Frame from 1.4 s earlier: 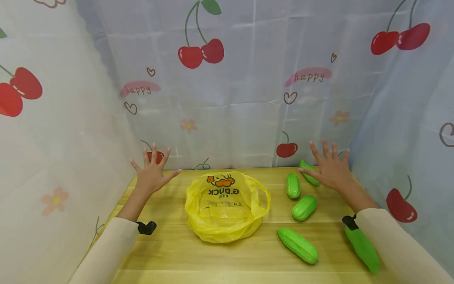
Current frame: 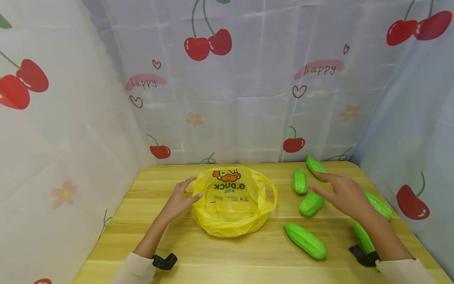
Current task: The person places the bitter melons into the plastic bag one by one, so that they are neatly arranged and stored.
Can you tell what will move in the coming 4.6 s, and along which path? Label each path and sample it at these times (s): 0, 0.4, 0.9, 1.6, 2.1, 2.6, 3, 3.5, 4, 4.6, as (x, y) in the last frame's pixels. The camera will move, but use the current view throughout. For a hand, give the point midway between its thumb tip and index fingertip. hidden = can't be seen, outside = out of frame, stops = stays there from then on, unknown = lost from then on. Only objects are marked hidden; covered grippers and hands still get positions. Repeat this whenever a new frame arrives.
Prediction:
left hand: (201, 186) (205, 188) (207, 190) (208, 192) (208, 195) (206, 196) stops
right hand: (314, 181) (313, 194) (310, 207) (310, 221) (309, 227) (309, 233) (310, 237) (310, 241) (310, 242) (309, 236)

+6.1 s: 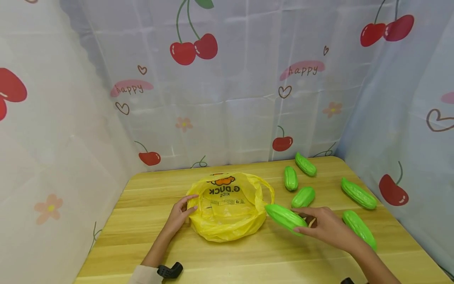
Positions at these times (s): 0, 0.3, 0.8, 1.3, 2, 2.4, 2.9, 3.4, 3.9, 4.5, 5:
green bitter melon: (287, 219) (284, 218) (277, 211) (266, 206) (245, 200) (232, 200) (227, 196) (222, 193) (218, 192) (214, 193) (212, 193)
right hand: (293, 219) (291, 218) (284, 213) (273, 208) (251, 202) (238, 201) (233, 197) (225, 192) (221, 190) (217, 189) (214, 190)

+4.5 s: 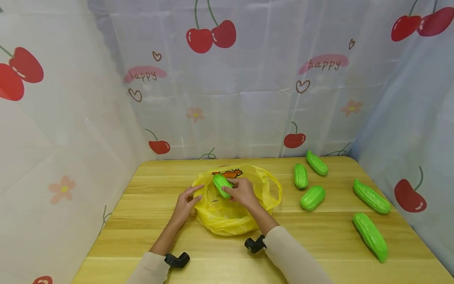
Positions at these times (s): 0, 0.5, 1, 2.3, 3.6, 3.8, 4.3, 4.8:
right hand: (226, 183) (222, 184) (222, 186) (222, 189) (232, 186) (239, 184) (264, 180) (283, 179)

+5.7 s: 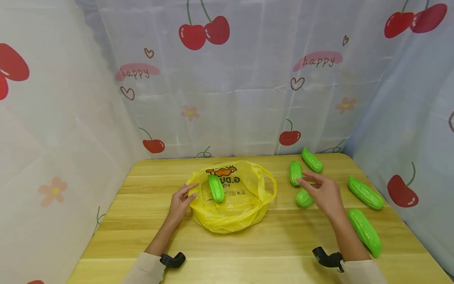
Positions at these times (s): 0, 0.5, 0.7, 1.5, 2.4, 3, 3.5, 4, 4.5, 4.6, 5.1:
green bitter melon: (305, 197) (305, 197) (305, 197) (306, 196) (306, 196) (305, 193) (299, 186) (280, 182) (259, 182) (256, 183) (241, 186)
right hand: (302, 175) (312, 180) (313, 182) (310, 189) (308, 190) (308, 187) (302, 180) (286, 178) (267, 180) (264, 181) (246, 185)

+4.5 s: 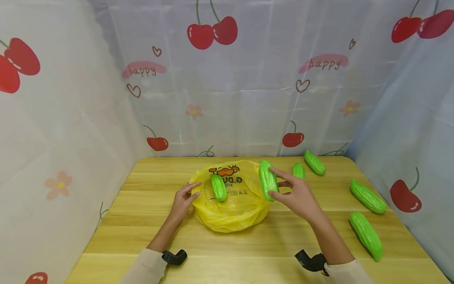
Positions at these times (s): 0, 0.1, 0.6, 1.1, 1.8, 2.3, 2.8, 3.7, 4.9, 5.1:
green bitter melon: (268, 181) (265, 181) (249, 185) (240, 185) (235, 184) (233, 184) (232, 185) (225, 186) stops
right hand: (271, 181) (267, 181) (250, 185) (240, 183) (234, 181) (232, 182) (231, 182) (226, 182) stops

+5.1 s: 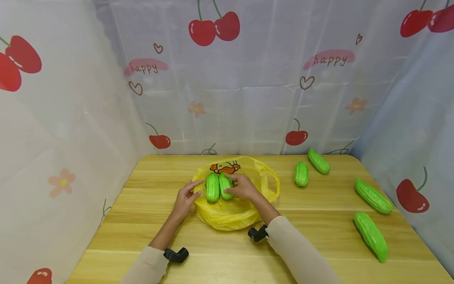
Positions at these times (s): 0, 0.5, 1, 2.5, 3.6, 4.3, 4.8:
right hand: (226, 182) (230, 181) (239, 179) (304, 190) (360, 209) (372, 225) (369, 230)

